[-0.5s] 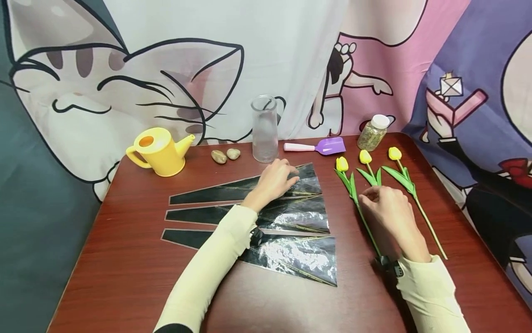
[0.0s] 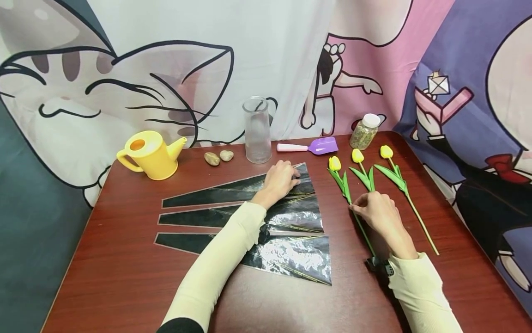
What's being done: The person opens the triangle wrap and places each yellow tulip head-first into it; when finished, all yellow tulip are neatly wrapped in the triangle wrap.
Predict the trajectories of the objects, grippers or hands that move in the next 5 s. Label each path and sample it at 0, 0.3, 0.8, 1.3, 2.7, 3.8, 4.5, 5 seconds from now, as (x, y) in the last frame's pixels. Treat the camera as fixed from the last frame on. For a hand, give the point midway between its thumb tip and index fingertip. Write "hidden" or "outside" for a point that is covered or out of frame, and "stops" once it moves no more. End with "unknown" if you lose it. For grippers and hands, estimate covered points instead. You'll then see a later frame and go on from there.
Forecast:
yellow tulip: (349, 201) (349, 201) (350, 200) (374, 164) (318, 180) (311, 182) stops
right hand: (354, 207) (354, 209) (356, 206) (364, 168) (313, 182) (341, 179) stops

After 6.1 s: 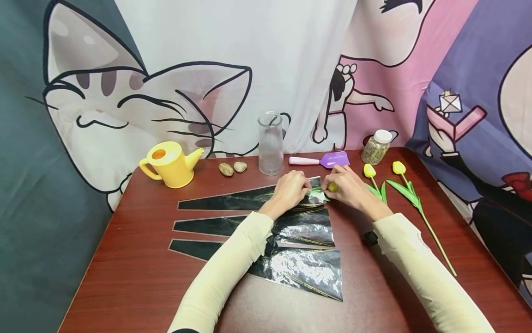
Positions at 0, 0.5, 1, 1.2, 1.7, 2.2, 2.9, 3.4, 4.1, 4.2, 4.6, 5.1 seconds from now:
yellow tulip: (293, 193) (294, 194) (294, 194) (294, 194) (293, 194) (288, 195) (276, 194) stops
left hand: (310, 191) (311, 191) (310, 191) (310, 191) (310, 191) (312, 191) (313, 188) (312, 188) (317, 208) (319, 213) (321, 223) (321, 225)
right hand: (325, 192) (327, 190) (347, 182) (346, 189) (344, 193) (338, 192) (324, 189) (331, 186) (379, 189) (384, 194) (392, 212) (390, 218)

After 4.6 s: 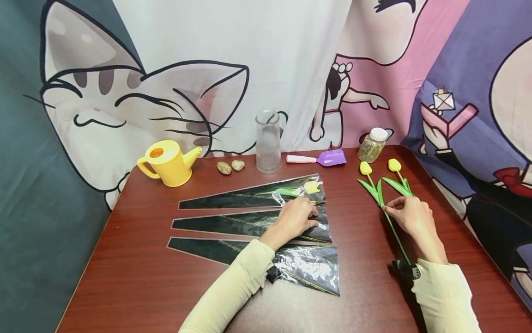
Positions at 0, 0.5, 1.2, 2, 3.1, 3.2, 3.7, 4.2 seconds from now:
yellow tulip: (383, 207) (383, 207) (383, 207) (384, 210) (390, 198) (394, 199) (395, 202) (364, 207)
right hand: (387, 208) (386, 214) (386, 215) (388, 215) (387, 201) (390, 201) (388, 203) (357, 209)

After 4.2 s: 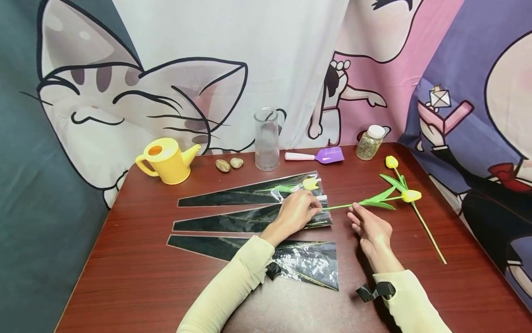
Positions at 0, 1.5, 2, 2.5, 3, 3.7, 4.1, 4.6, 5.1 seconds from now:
yellow tulip: (362, 203) (331, 212) (330, 211) (328, 212) (307, 217) (299, 216) stops
right hand: (355, 205) (370, 203) (370, 207) (365, 210) (342, 215) (335, 214) (335, 214) (343, 209) (354, 213)

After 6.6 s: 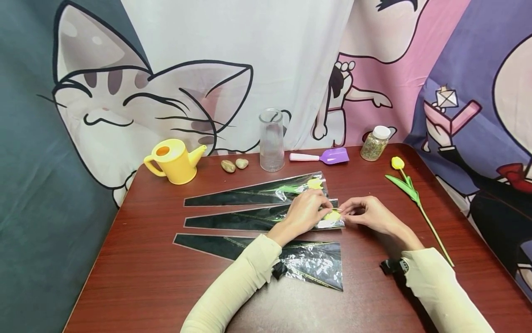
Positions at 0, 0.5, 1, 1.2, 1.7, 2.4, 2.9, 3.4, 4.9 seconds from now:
yellow tulip: (420, 204) (420, 204) (420, 204) (420, 204) (420, 204) (420, 204) (420, 211) (414, 214) (417, 233)
left hand: (332, 211) (332, 211) (332, 209) (330, 208) (334, 229) (332, 263) (332, 263) (332, 257) (333, 246)
right hand: (342, 216) (340, 216) (355, 213) (373, 208) (421, 203) (426, 214) (426, 219) (418, 223) (404, 236)

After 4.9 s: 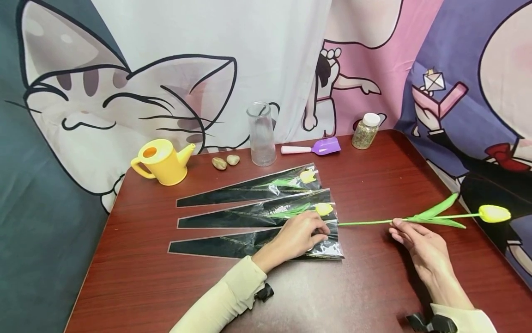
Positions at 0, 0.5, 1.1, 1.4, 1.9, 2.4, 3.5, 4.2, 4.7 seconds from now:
yellow tulip: (411, 220) (407, 226) (409, 227) (379, 230) (350, 234) (348, 234) (347, 234) (333, 238) (308, 246)
right hand: (398, 224) (396, 230) (398, 231) (369, 234) (345, 239) (352, 241) (391, 229) (377, 235) (353, 244)

